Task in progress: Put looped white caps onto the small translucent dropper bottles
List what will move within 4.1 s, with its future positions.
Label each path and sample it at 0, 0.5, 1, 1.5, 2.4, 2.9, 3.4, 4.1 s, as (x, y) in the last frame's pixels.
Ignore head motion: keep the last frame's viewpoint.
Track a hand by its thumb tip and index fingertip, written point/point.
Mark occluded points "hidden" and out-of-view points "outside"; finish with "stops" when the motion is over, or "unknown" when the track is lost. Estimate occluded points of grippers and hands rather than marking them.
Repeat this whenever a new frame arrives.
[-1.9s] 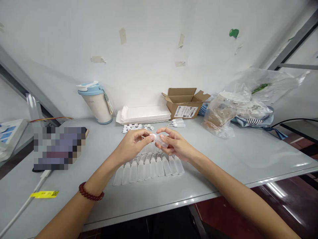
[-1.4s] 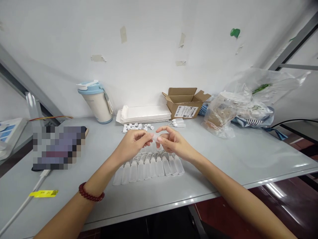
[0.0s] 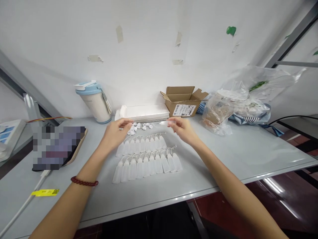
translucent dropper bottle: (166, 123) (179, 128) stops
translucent dropper bottle: (162, 141) (162, 141) (162, 141) (162, 141) (164, 139) (157, 132) stops
looped white cap: hidden hidden hidden (134, 128) (145, 132) (146, 133) (148, 137) (149, 134)
left hand: (133, 124)/(134, 123) (134, 132)/(133, 133) (136, 133)/(135, 135) (136, 128)/(134, 130) (147, 133)/(147, 132) (150, 131)/(149, 137) (151, 133)/(148, 142) (152, 132)/(152, 140)
right hand: (169, 123)/(166, 123) (183, 128)/(180, 126) (183, 128)/(180, 126) (180, 126)/(176, 125) (164, 140)/(171, 142) (159, 135)/(162, 133) (158, 137)/(160, 135) (162, 133)/(161, 135)

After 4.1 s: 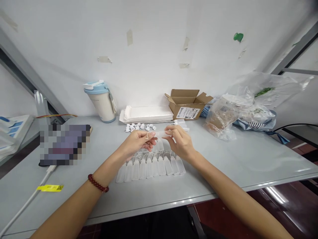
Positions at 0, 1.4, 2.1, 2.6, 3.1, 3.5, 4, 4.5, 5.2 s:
translucent dropper bottle: (162, 135) (164, 135) (164, 137) (162, 137) (163, 139) (170, 139) (183, 131) (182, 131) (188, 133)
looped white cap: (154, 135) (156, 136) (156, 136) (155, 137) (157, 138) (165, 139) (179, 132) (178, 131) (182, 131)
left hand: (156, 133)/(156, 141) (159, 136)/(154, 147) (159, 137)/(154, 144) (157, 133)/(152, 147) (157, 136)/(153, 145) (163, 137)/(156, 143) (127, 127)/(126, 129) (142, 132)/(145, 137) (139, 131)/(144, 132)
right hand: (166, 135)/(165, 137) (165, 135)/(164, 135) (163, 137)/(162, 136) (163, 137)/(162, 136) (161, 138)/(163, 139) (166, 137)/(168, 140) (184, 132)/(185, 130) (181, 130)/(180, 130) (162, 144)/(159, 145)

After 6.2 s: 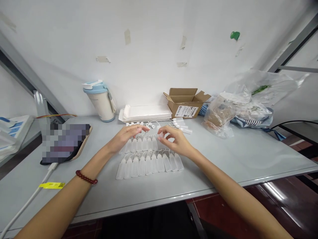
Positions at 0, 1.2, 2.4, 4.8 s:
translucent dropper bottle: (161, 135) (158, 136) (155, 141) (158, 141)
looped white cap: (145, 129) (150, 138) stops
left hand: (141, 127)/(149, 130) (154, 142)/(150, 136) (154, 140)/(151, 141) (153, 139)/(152, 146)
right hand: (159, 138)/(158, 136) (156, 140)/(161, 141) (158, 144)/(158, 147) (154, 146)/(153, 140)

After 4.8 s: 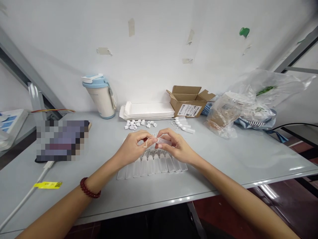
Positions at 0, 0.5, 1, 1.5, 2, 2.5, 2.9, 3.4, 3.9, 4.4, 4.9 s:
translucent dropper bottle: (161, 141) (163, 142) (162, 142) (162, 143) (163, 143) (162, 145) (161, 147) (161, 148) (163, 147) (165, 147) (161, 136)
looped white cap: (154, 140) (155, 141) (154, 142) (154, 142) (155, 141) (156, 144) (156, 147) (156, 147) (157, 145) (158, 145) (152, 136)
left hand: (157, 139)/(155, 146) (157, 141)/(155, 146) (158, 141)/(156, 146) (158, 142)/(156, 145) (157, 141)/(156, 145) (160, 143)/(159, 151) (159, 146)/(160, 152) (158, 146)/(157, 152) (158, 145)/(157, 149) (158, 146)/(160, 144) (153, 132)/(151, 144)
right hand: (158, 146)/(157, 140) (158, 146)/(156, 141) (158, 146)/(157, 141) (158, 146)/(157, 143) (159, 146)/(157, 141) (161, 142)/(159, 144) (159, 145)/(159, 149) (159, 144)/(161, 149) (161, 140)/(163, 144) (161, 131)/(163, 140) (161, 138)/(160, 135)

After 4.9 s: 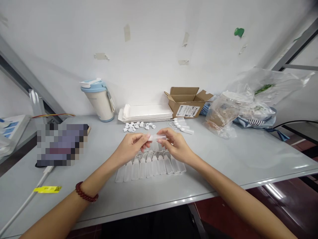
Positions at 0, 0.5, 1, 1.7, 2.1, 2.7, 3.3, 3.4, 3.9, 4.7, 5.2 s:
translucent dropper bottle: (158, 138) (158, 139) (157, 140) (156, 140) (173, 123) (185, 133) (184, 133) (184, 133) (184, 133) hidden hidden
translucent dropper bottle: (181, 166) (181, 166) (181, 166) (181, 166) (181, 166) (181, 166) (181, 166) (181, 166) (181, 166) (183, 162) (167, 137)
looped white cap: (151, 138) (150, 139) (151, 140) (151, 140) (169, 123) (180, 132) (181, 133) (181, 133) (181, 132) hidden hidden
looped white cap: hidden hidden hidden hidden hidden (125, 131) (125, 132) (125, 132) (124, 126) (140, 133) (148, 136)
left hand: (151, 135)/(150, 146) (153, 136)/(153, 149) (153, 143)/(152, 147) (154, 140)/(150, 152) (127, 130)/(128, 128) (126, 132)/(129, 131) (126, 132)/(128, 131) (126, 132)/(128, 131) (125, 127)/(126, 124) (143, 133)/(141, 132) (151, 137)/(148, 135)
right hand: (159, 140)/(158, 137) (160, 139)/(157, 137) (160, 137)/(157, 141) (158, 137)/(158, 143) (177, 123)/(175, 124) (187, 136)/(190, 133) (186, 136)/(188, 130) (187, 136)/(188, 129) (186, 131)/(190, 125) (179, 161)/(191, 165) (163, 137)/(165, 138)

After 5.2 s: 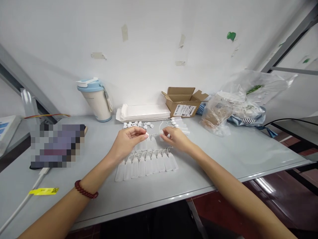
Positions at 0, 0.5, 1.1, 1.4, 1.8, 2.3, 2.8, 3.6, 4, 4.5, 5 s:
translucent dropper bottle: (165, 135) (161, 135) (154, 137) (156, 136) (156, 137) (155, 141) (154, 141) (154, 142) stops
left hand: (150, 135)/(146, 133) (149, 135)/(145, 133) (147, 133)/(144, 129) (149, 134)/(146, 130) (149, 134)/(146, 130) (148, 135)/(149, 131) (150, 136)/(149, 134) (152, 137)/(149, 141) (149, 134)/(147, 141) (149, 141)/(151, 144) (150, 140)/(149, 144)
right hand: (161, 135)/(163, 137) (157, 138)/(158, 138) (154, 140)/(154, 145) (157, 133)/(154, 132) (157, 134)/(155, 133) (155, 138)/(153, 135) (155, 138)/(154, 135) stops

